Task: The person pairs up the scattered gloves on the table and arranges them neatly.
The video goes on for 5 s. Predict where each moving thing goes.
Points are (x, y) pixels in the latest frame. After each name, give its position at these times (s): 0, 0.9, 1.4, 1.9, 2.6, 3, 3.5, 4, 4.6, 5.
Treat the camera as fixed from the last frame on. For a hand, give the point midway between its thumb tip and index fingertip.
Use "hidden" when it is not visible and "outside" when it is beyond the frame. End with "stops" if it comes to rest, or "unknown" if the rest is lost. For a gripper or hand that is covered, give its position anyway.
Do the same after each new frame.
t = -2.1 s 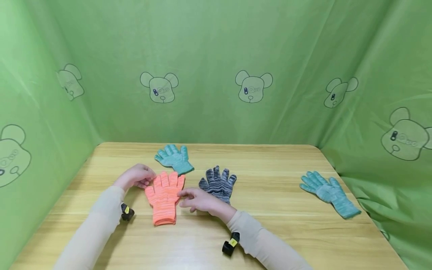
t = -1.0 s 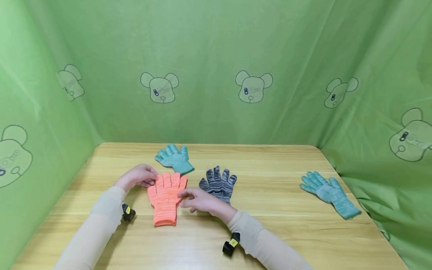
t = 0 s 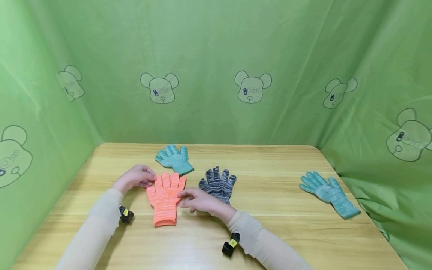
left hand: (168, 177) (162, 187) (161, 182) (164, 192) stops
right hand: (190, 199) (189, 200) (194, 186) (194, 175) (193, 176) (194, 177) (194, 183) stops

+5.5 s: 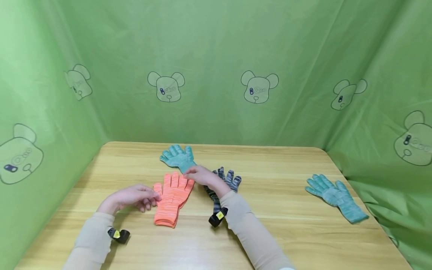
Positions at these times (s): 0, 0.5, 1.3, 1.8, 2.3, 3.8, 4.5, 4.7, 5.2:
right hand: (195, 175) (192, 175) (192, 176) (194, 175) (193, 176) (196, 191) (191, 206) (190, 208) (190, 210)

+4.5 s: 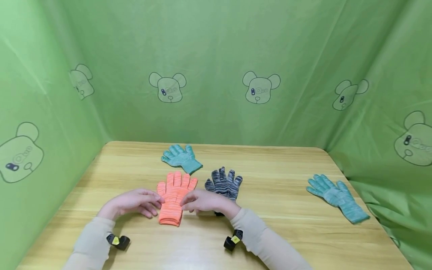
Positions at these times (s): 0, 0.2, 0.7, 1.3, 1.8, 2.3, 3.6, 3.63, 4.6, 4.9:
left hand: (172, 199) (172, 200) (171, 200) (172, 203) (171, 202) (170, 192) (207, 166) (209, 166) (253, 165) (267, 167)
right hand: (192, 206) (191, 208) (192, 209) (190, 212) (192, 211) (202, 197) (261, 180) (263, 180) (321, 177) (335, 177)

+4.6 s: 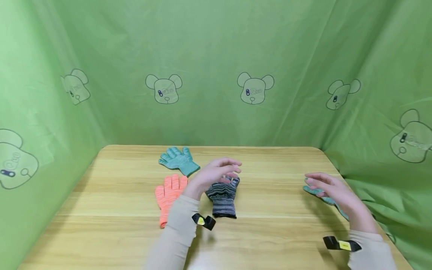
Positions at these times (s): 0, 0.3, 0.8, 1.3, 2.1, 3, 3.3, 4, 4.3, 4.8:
teal knit glove: (327, 199) (327, 199) (327, 199) (327, 199) (333, 195) (317, 192) (314, 192) (299, 194) (292, 195) (284, 196)
left hand: (250, 165) (263, 166) (287, 171) (312, 182) (326, 188) (318, 189) (314, 190) (296, 189) (288, 189) (279, 188)
right hand: (317, 176) (331, 176) (347, 179) (354, 183) (352, 189) (336, 187) (332, 187) (320, 188) (314, 191) (306, 192)

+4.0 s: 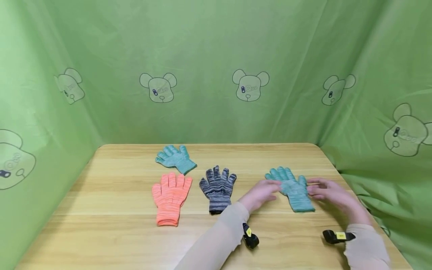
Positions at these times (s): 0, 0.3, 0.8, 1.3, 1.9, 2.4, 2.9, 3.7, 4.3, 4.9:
teal knit glove: (293, 189) (286, 190) (278, 191) (271, 193) stops
left hand: (292, 185) (284, 185) (275, 184) (268, 184) (266, 183) (264, 178) (244, 167) (198, 150) (177, 149) (173, 158)
right hand: (316, 184) (310, 186) (302, 188) (297, 191) (296, 190) (297, 187) (281, 173) (237, 157) (213, 155) (204, 162)

